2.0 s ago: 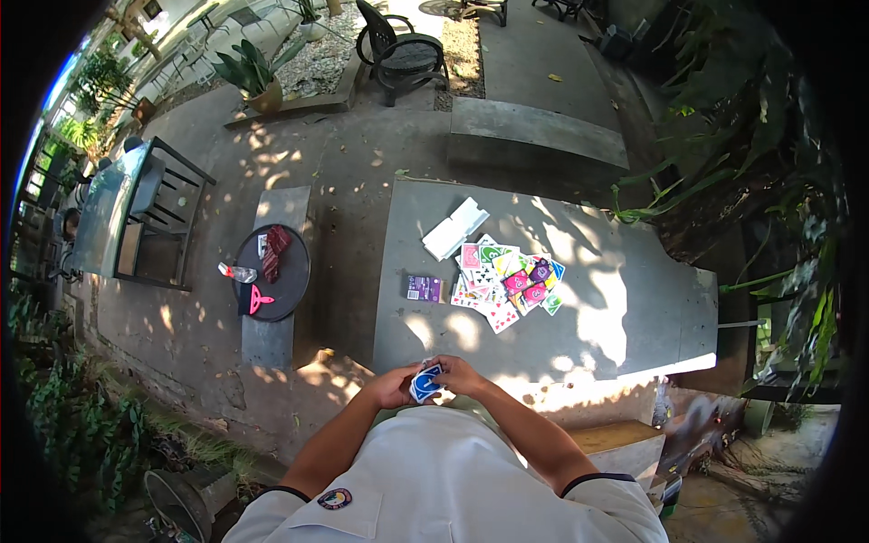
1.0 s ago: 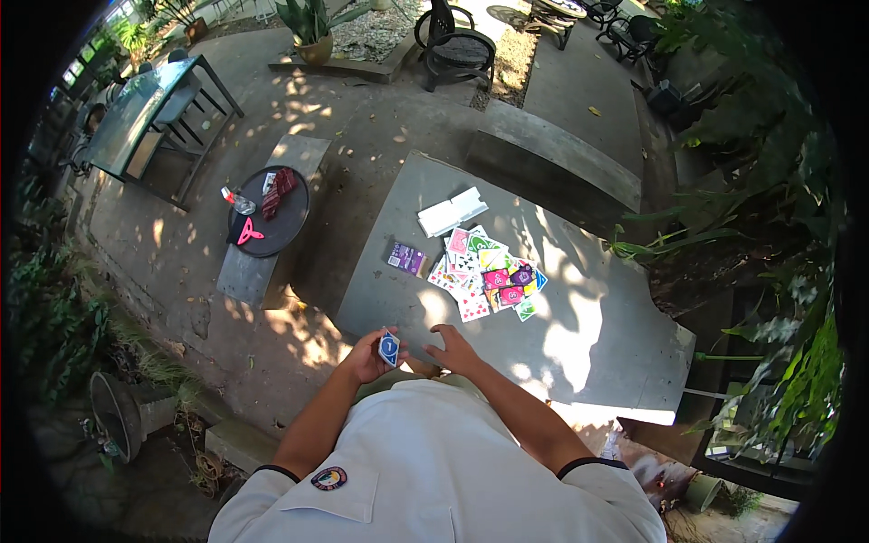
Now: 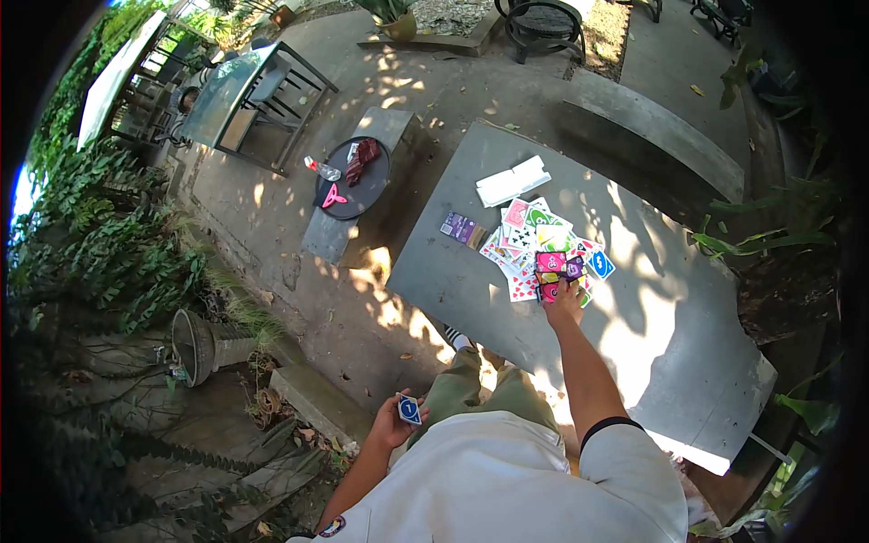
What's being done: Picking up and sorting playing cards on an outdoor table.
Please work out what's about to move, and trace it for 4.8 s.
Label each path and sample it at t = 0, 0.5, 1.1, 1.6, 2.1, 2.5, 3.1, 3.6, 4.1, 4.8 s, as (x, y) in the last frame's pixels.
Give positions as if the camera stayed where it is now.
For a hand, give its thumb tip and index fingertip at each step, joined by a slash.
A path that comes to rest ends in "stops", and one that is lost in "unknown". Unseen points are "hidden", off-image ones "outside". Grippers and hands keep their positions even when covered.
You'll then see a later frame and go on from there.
stack of UNO cards: (409, 410) (423, 392) (463, 366) (450, 380) (413, 394) (408, 361) (424, 302) (423, 309) (418, 316) (446, 336)
pink and red UNO card: (550, 291) (545, 321) (462, 364) hidden hidden hidden hidden hidden hidden hidden
multicolored wild UNO card: hidden hidden (542, 319) (542, 319) (543, 316) (534, 323) (410, 299) hidden hidden hidden
left hand: (399, 395)/(409, 391) (414, 376)/(424, 371) (459, 348)/(471, 347) (447, 361)/(458, 360) (403, 376)/(416, 374) (403, 342)/(414, 344) (426, 284)/(441, 286) (428, 288)/(441, 296) (428, 291)/(441, 306) (448, 317)/(464, 312)
right hand: (543, 305)/(564, 278) (552, 321)/(558, 308) (471, 378)/(474, 364) (491, 366)/(504, 345) (535, 327)/(563, 313) (540, 327)/(550, 327) (415, 323)/(425, 312) (411, 325)/(427, 307) (410, 335)/(423, 310) (429, 354)/(448, 331)

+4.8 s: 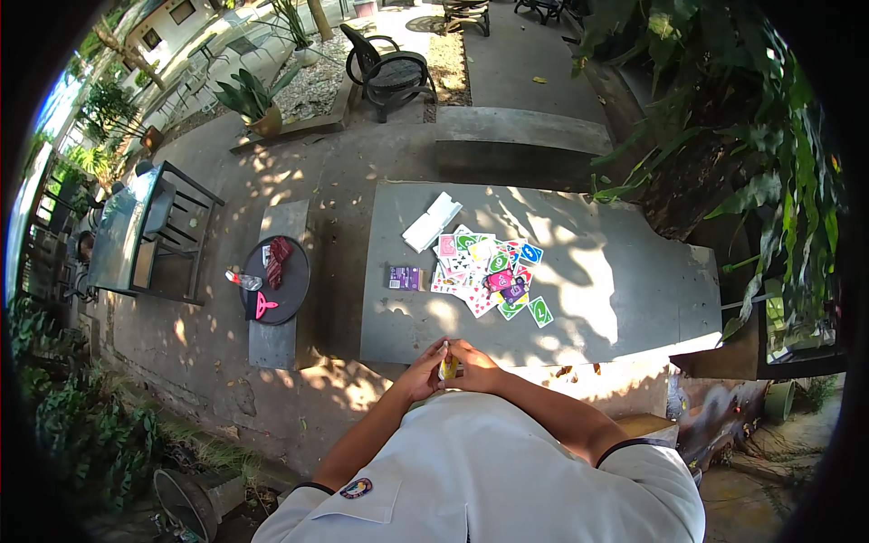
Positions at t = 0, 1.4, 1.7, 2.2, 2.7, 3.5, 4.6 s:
stack of UNO cards: (448, 365) (437, 423) (445, 410) (479, 373) (477, 351) (489, 364) (415, 411)
green 7 UNO card: (540, 312) (538, 311) (525, 317) (498, 335) (486, 346) (494, 361) (416, 404)
purple and yellow UNO card: (515, 289) (515, 289) (515, 289) (515, 289) (515, 289) (515, 289) (499, 303)
left hand: (442, 348)/(451, 339) (420, 422)/(418, 416) (427, 408)/(426, 401) (466, 361)/(462, 357) (468, 343)/(460, 336) (476, 349)/(485, 343) (401, 396)/(411, 390)
right hand: (443, 386)/(447, 360) (537, 329)/(552, 311) (528, 328)/(538, 313) (507, 344)/(510, 327) (493, 359)/(490, 349) (494, 381)/(493, 359) (500, 318)/(513, 298)

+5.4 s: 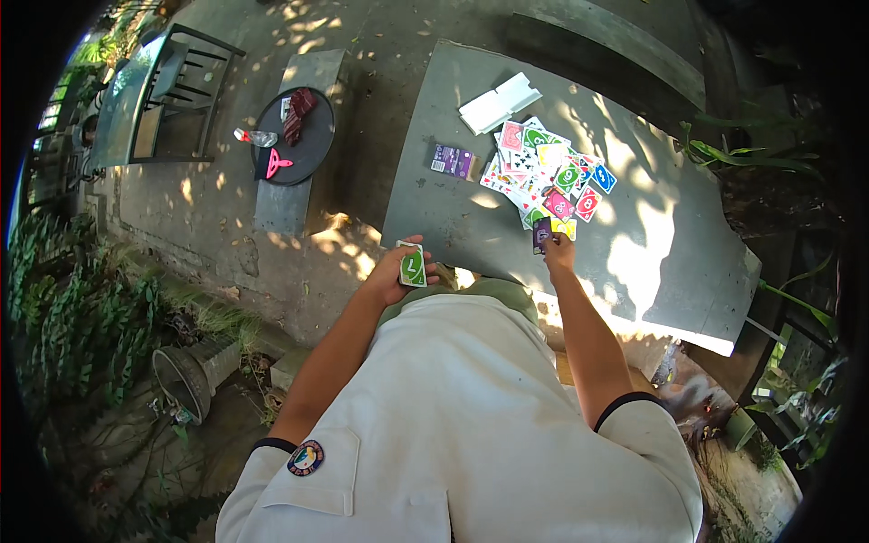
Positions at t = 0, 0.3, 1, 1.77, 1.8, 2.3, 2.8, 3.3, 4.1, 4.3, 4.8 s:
stack of UNO cards: (411, 266) (432, 253) (429, 241) (392, 266) (393, 267) (401, 262) (438, 254) (442, 256) (375, 328) (383, 346) (402, 359)
purple and yellow UNO card: (542, 235) (441, 239) (420, 239) hidden hidden hidden hidden hidden hidden hidden hidden
yellow UNO card: (563, 228) (563, 228) (563, 228) (549, 228) (549, 228) (537, 247) (444, 250) (437, 260) (381, 330) (389, 348) (409, 363)
green 5 UNO card: (535, 217) (535, 217) (535, 217) (535, 217) (535, 217) (535, 217) (535, 217) (535, 217) (535, 217) (535, 217) (526, 238)
left hand: (414, 249)/(421, 239) (432, 218)/(439, 224) (431, 211)/(450, 224) (389, 239)/(401, 245) (390, 240)/(402, 245) (396, 233)/(412, 242) (441, 211)/(467, 232) (441, 223)/(463, 237) (363, 306)/(376, 305) (369, 326)/(382, 324) (386, 340)/(399, 336)
right hand: (543, 239)/(547, 236) (460, 252)/(460, 243) (430, 263)/(446, 224) (532, 240)/(559, 221) (532, 240)/(557, 222) (522, 253)/(543, 244) (449, 275)/(451, 239) (439, 283)/(449, 246) (526, 253)/(534, 223) (522, 244)/(531, 215) (538, 231)/(537, 229)

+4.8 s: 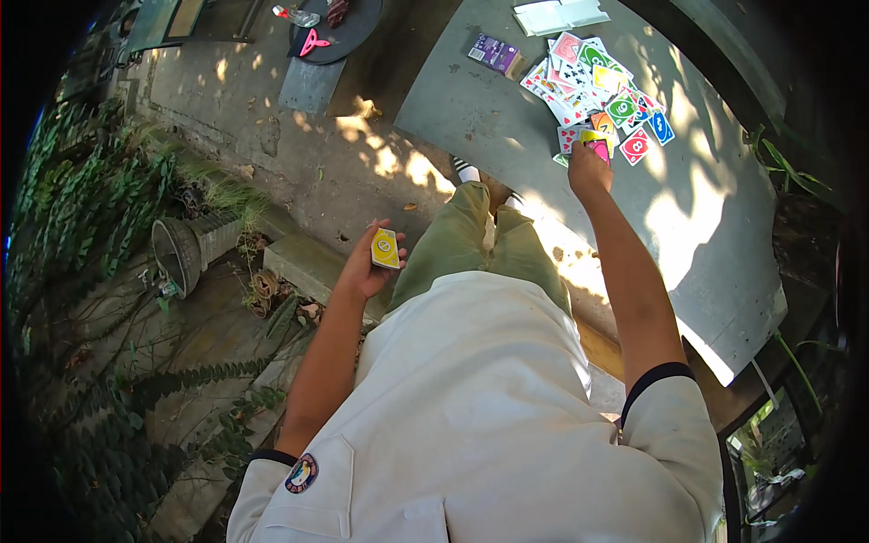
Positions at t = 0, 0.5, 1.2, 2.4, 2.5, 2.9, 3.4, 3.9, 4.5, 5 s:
stack of UNO cards: (386, 248) (446, 215) (470, 229) (382, 254) (385, 252) (423, 229) (479, 203) (474, 192) (379, 253) (366, 284)
yellow UNO card: (386, 248) (444, 220) hidden hidden hidden hidden hidden hidden hidden hidden
green 5 UNO card: (562, 159) (508, 186) (470, 233) (382, 255) (385, 252) (423, 230) hidden hidden hidden hidden
pink and blue UNO card: (597, 151) (597, 151) (597, 151) (586, 164) (584, 171) (571, 180) (485, 190) (473, 190) (379, 253) (366, 285)
left hand: (373, 222)/(390, 223) (446, 183)/(463, 185) (470, 183)/(501, 202) (369, 230)/(381, 234) (373, 227)/(384, 229) (410, 201)/(425, 205) (469, 166)/(492, 175) (478, 159)/(495, 157) (373, 230)/(379, 229) (353, 263)/(359, 263)
right hand: (579, 159)/(578, 157) (521, 182)/(525, 169) (467, 250)/(482, 216) (579, 176)/(605, 156) (584, 176)/(607, 160) (582, 181)/(586, 176) (500, 218)/(505, 207) (479, 228)/(496, 198) (581, 156)/(611, 153) (585, 152)/(617, 156)

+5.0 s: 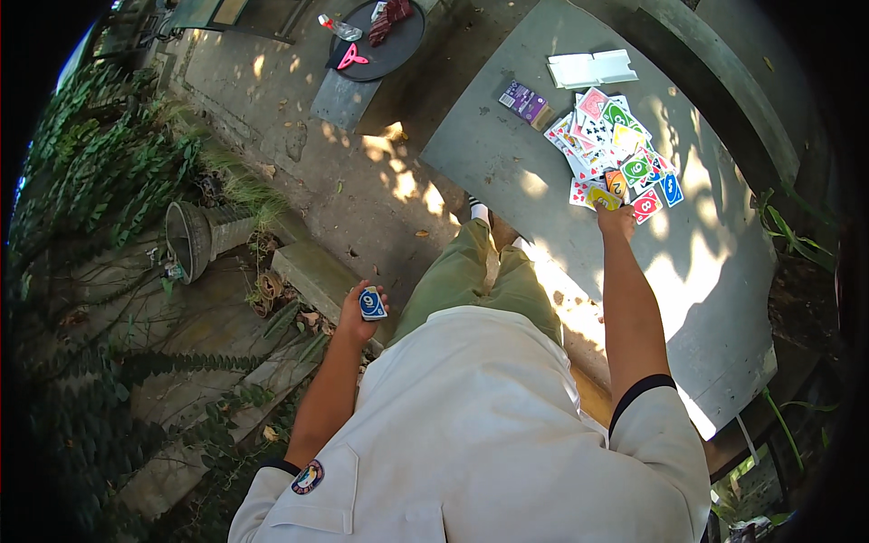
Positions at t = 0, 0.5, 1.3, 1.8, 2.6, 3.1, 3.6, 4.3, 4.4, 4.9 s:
stack of UNO cards: (372, 304) (401, 276) (472, 259) (479, 255) (398, 256) (362, 297) (356, 312) (342, 211) (346, 196) (401, 148)
pink and blue UNO card: (372, 304) (401, 276) hidden hidden hidden hidden hidden hidden hidden hidden
yellow 5 UNO card: (603, 200) (578, 217) (500, 258) (478, 259) (398, 258) (363, 299) (356, 312) (336, 208) (339, 192) (391, 142)
orange 2 UNO card: (616, 185) (616, 185) (616, 185) (616, 185) (616, 185) (620, 185) (617, 189) (605, 223) (599, 231) (446, 144)
left hand: (363, 282)/(369, 283) (396, 251)/(405, 252) (495, 212)/(521, 239) (490, 201)/(514, 228) (392, 235)/(404, 234) (350, 277)/(363, 277) (343, 290)/(357, 292) (334, 190)/(347, 195) (339, 173)/(351, 178) (408, 114)/(423, 127)
right hand: (596, 205)/(627, 212) (577, 219)/(583, 222) (504, 248)/(504, 241) (475, 276)/(492, 237) (591, 215)/(607, 213) (604, 192)/(628, 189) (609, 198)/(627, 202) (606, 234)/(610, 241) (600, 241)/(604, 246) (485, 173)/(495, 184)

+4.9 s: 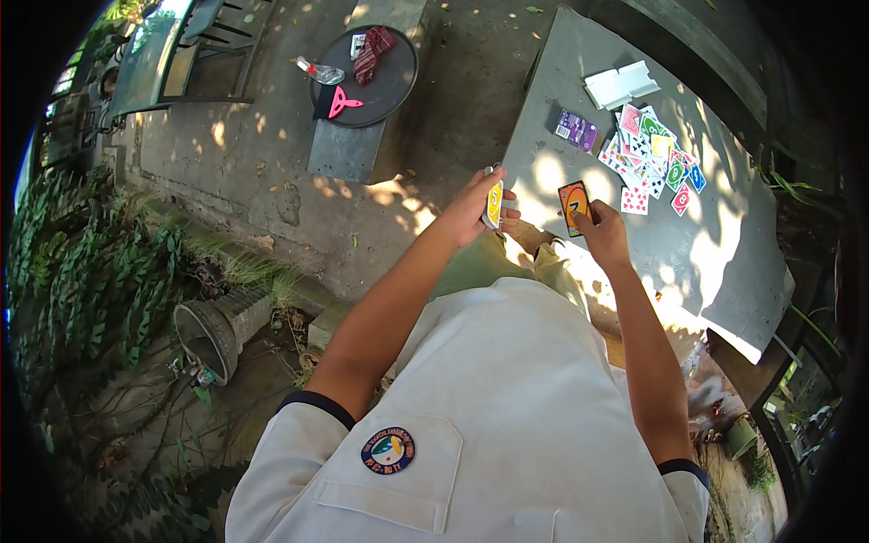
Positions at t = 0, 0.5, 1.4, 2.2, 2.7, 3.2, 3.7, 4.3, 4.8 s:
stack of UNO cards: (493, 206) (515, 205) (545, 218) (586, 228) (625, 277) (612, 274) (480, 310) (451, 351) (478, 317)
yellow 5 UNO card: (494, 205) hidden hidden (586, 228) hidden hidden hidden hidden hidden
orange 2 UNO card: (576, 208) (503, 198) (561, 231) (667, 276) (682, 329) (673, 318) hidden hidden hidden
red 8 UNO card: (682, 198) (682, 198) (682, 198) (682, 198) (682, 198) (682, 198) (682, 198) (674, 205) (673, 214)
left hand: (498, 170)/(504, 178) (522, 160)/(533, 171) (546, 195)/(561, 195) (593, 219)/(599, 202) (626, 234)/(643, 253) (603, 253)/(615, 255) (462, 299)/(476, 297) (432, 340)/(448, 341) (463, 305)/(478, 307)
right hand: (577, 215)/(586, 223) (514, 233)/(522, 207) (534, 248)/(568, 192) (648, 246)/(646, 229) (635, 274)/(643, 248) (627, 297)/(632, 258) (654, 226)/(668, 211) (652, 217)/(669, 198) (653, 221)/(669, 206)

